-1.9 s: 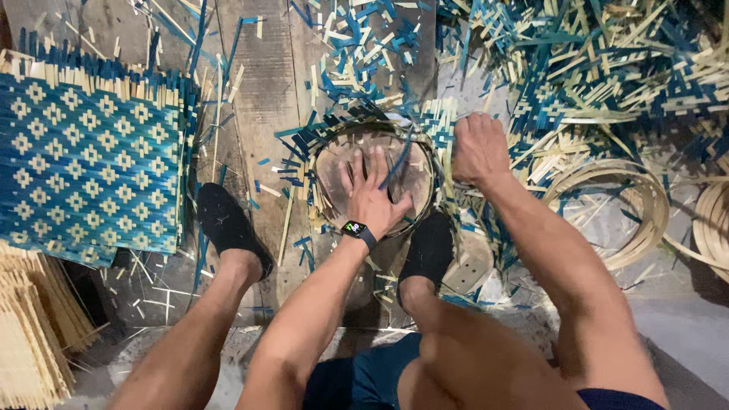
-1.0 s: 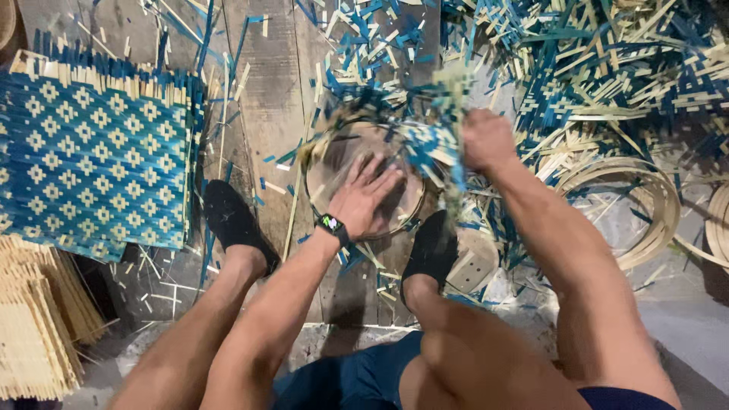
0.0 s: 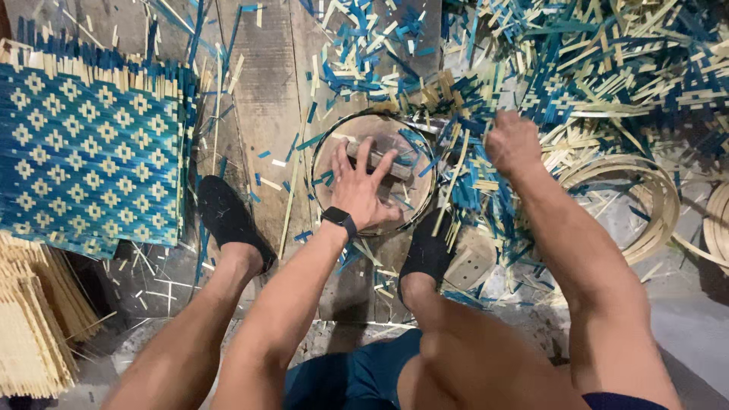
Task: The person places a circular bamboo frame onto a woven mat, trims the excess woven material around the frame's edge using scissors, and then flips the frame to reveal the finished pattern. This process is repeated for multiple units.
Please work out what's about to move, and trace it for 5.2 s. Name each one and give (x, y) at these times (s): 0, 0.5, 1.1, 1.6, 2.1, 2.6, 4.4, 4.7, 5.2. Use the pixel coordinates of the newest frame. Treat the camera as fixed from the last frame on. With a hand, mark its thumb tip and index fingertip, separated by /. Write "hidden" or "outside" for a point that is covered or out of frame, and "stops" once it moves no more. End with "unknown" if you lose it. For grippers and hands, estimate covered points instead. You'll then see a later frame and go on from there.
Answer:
metal scissors: (456, 134) (440, 121) (661, 81) (548, 142) stops
ragged woven mat offcut: (465, 142) (459, 120) hidden hidden hidden hidden hidden hidden hidden
round woven tray with bamboo rim: (374, 172) (370, 177) (380, 179) (382, 183) (384, 194) (381, 198) (329, 43) outside outside
round wooden mold: (374, 174) (370, 179) (379, 180) (378, 186) (382, 195) (383, 197) (497, 166) (434, 155) (396, 160)
blue and cream patterned woven mat: (93, 150) (93, 150) (93, 150) (93, 150) (93, 150) (93, 150) (93, 150) (93, 150) (63, 145)
left hand: (395, 213)/(395, 153) (373, 218)/(399, 173) (376, 139)/(360, 117) (396, 124)/(387, 121) (343, 160)/(333, 161) (337, 180)/(328, 178) (311, 128)/(312, 125) (260, 123)/(233, 100) (185, 186)/(155, 176)
right hand: (488, 126)/(492, 129) (473, 130)/(474, 121) (621, 89)/(632, 93) (425, 174)/(434, 173) (434, 162)/(438, 157) (482, 171)/(491, 165) (532, 202)/(503, 146) (479, 158)/(445, 138) (440, 181)/(426, 168)

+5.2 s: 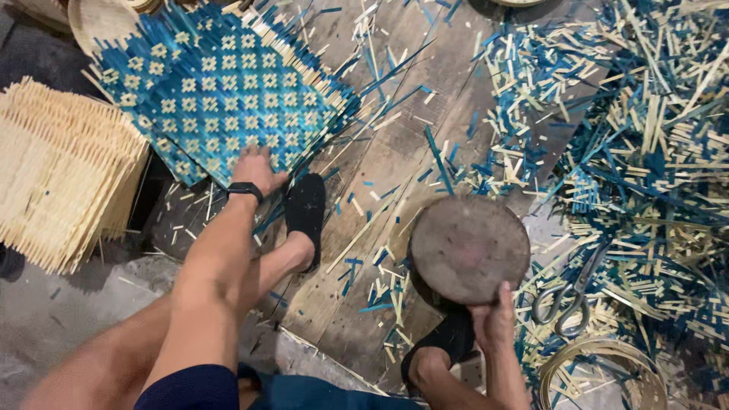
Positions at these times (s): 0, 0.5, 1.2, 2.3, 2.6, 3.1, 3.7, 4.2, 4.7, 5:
round wooden mold: (469, 249) (443, 233) hidden hidden hidden hidden hidden hidden hidden hidden
blue and cream patterned woven mat: (245, 97) (346, 95) (462, 230) (453, 227) stops
thin bamboo hoop: hidden hidden hidden (563, 266) (515, 263) (472, 228) (446, 238) (443, 239) stops
left hand: (282, 175)/(264, 154) (326, 176)/(334, 153) (393, 212)/(381, 201) (487, 188)/(495, 210) (448, 188)/(443, 209) (394, 177)/(397, 193) (394, 214)/(396, 202) (393, 214)/(388, 208) (390, 216)/(388, 207) (392, 210)/(389, 206)
right hand: (504, 283)/(487, 268) (519, 287)/(498, 278) (503, 272)/(508, 274) (565, 381)/(577, 361) (653, 288)/(655, 247) (567, 267)/(569, 236) (506, 259)/(513, 249) (501, 257)/(504, 254) (497, 259)/(502, 255) (496, 259)/(500, 256)

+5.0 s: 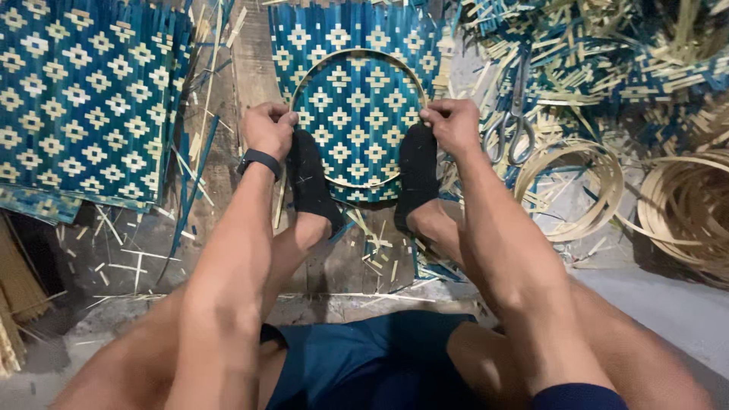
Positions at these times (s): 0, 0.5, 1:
left hand: (294, 117)/(288, 114) (356, 50)/(356, 41) (359, 45)/(354, 52)
right hand: (423, 112)/(427, 106) (331, 184)/(330, 141) (390, 61)/(386, 48)

